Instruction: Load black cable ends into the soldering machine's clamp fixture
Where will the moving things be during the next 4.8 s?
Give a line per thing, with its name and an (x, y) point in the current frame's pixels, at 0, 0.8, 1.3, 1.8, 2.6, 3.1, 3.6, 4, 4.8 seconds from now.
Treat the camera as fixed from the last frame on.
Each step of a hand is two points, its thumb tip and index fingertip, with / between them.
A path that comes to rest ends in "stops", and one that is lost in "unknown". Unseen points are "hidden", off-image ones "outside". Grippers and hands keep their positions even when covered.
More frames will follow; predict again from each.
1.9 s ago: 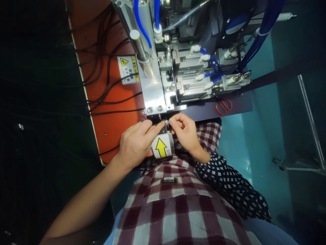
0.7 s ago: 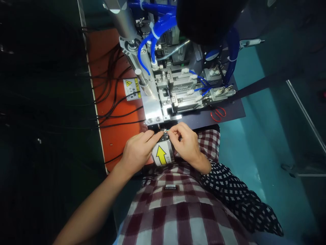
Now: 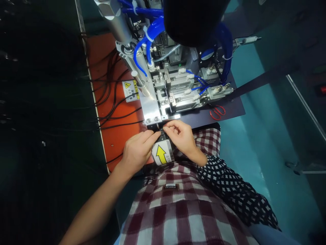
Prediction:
black cable: (115, 159) (116, 159) (115, 159) (115, 160) (113, 142) (112, 126) (117, 128) stops
black cable: hidden hidden hidden hidden hidden hidden (102, 166) (127, 162) (116, 165)
left hand: (153, 139)/(161, 134) (152, 141)/(159, 132) (150, 140)/(159, 131) (149, 143)/(157, 133) (136, 151)/(134, 136) (131, 128)/(133, 115) (121, 176)/(119, 181) (115, 169)/(121, 163) (173, 151)/(173, 154)
right hand: (165, 127)/(165, 128) (167, 127)/(168, 130) (166, 126)/(167, 132) (166, 126)/(167, 131) (174, 127)/(175, 132) (181, 128)/(182, 133) (185, 128)/(186, 133) (172, 154)/(169, 139) (184, 148)/(180, 144)

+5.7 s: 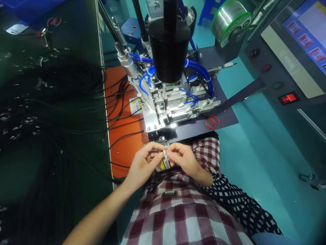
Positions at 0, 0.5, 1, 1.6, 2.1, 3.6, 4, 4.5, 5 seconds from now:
left hand: (166, 153)/(165, 151) (163, 145)/(162, 148) (163, 148)/(164, 149) (160, 149)/(162, 149) (161, 150)/(160, 150) (161, 150)/(158, 154) stops

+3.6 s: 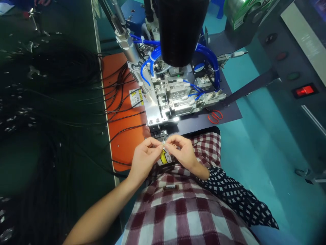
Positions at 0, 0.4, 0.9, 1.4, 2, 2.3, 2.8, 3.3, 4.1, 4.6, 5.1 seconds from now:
black cable: (122, 163) (122, 163) (122, 163) (123, 163) (123, 163) (122, 163) (122, 163) (124, 161) (122, 153) stops
left hand: (163, 144)/(160, 149) (164, 144)/(160, 149) (164, 144)/(160, 150) (164, 145)/(160, 149) (163, 144)/(160, 149) (163, 143)/(161, 148) (164, 145)/(162, 148) (162, 142)/(164, 138) (155, 140)/(163, 133) stops
right hand: (164, 144)/(167, 146) (164, 144)/(167, 146) (165, 143)/(167, 146) (164, 144)/(167, 146) (165, 144)/(166, 147) (166, 142)/(166, 144) (165, 142)/(166, 146) (166, 137)/(169, 140) (166, 130)/(168, 134) stops

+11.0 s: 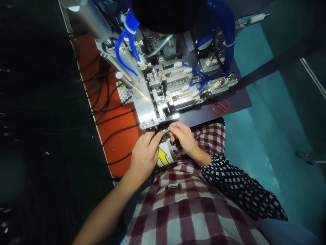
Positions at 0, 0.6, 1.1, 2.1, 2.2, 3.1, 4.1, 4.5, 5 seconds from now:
black cable: (119, 161) (120, 160) (120, 160) (117, 158) (117, 156) (130, 126) (118, 136) stops
black cable: hidden hidden hidden hidden hidden hidden (111, 182) (117, 182) (120, 182)
left hand: (154, 142)/(163, 133) (155, 141)/(163, 132) (155, 141)/(163, 132) (142, 158)/(138, 143) (142, 159)/(135, 144) (126, 143)/(130, 132) (155, 169)/(156, 160) (169, 161)/(171, 162) (168, 165)/(169, 166)
right hand: (169, 126)/(170, 131) (166, 132)/(168, 134) (167, 130)/(167, 132) (167, 128)/(169, 131) (167, 128)/(169, 131) (188, 124)/(187, 127) (172, 159)/(172, 157) (181, 151)/(178, 150) (174, 160)/(176, 162)

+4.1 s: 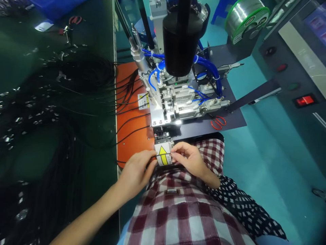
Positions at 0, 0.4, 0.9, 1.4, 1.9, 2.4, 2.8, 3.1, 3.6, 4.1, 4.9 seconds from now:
black cable: (122, 162) (127, 163) (129, 163) (138, 167) (131, 167) (127, 165) (127, 165) (127, 165) (127, 164) (128, 164) (129, 161)
left hand: (156, 162)/(158, 155) (168, 155)/(170, 157) (167, 159)/(168, 160) (164, 168)/(167, 166) (166, 160)/(168, 161) (167, 157)/(168, 159) (167, 156)/(167, 159) (167, 156)/(166, 160) (168, 157)/(168, 159) stops
right hand: (171, 154)/(171, 153) (179, 148)/(177, 148) (172, 155)/(173, 157) (172, 166)/(172, 169) (173, 155)/(172, 159) (170, 155)/(171, 158) (171, 157)/(173, 160) (173, 154)/(175, 155) (170, 156)/(172, 157) (172, 153)/(173, 156) (176, 155)/(175, 161)

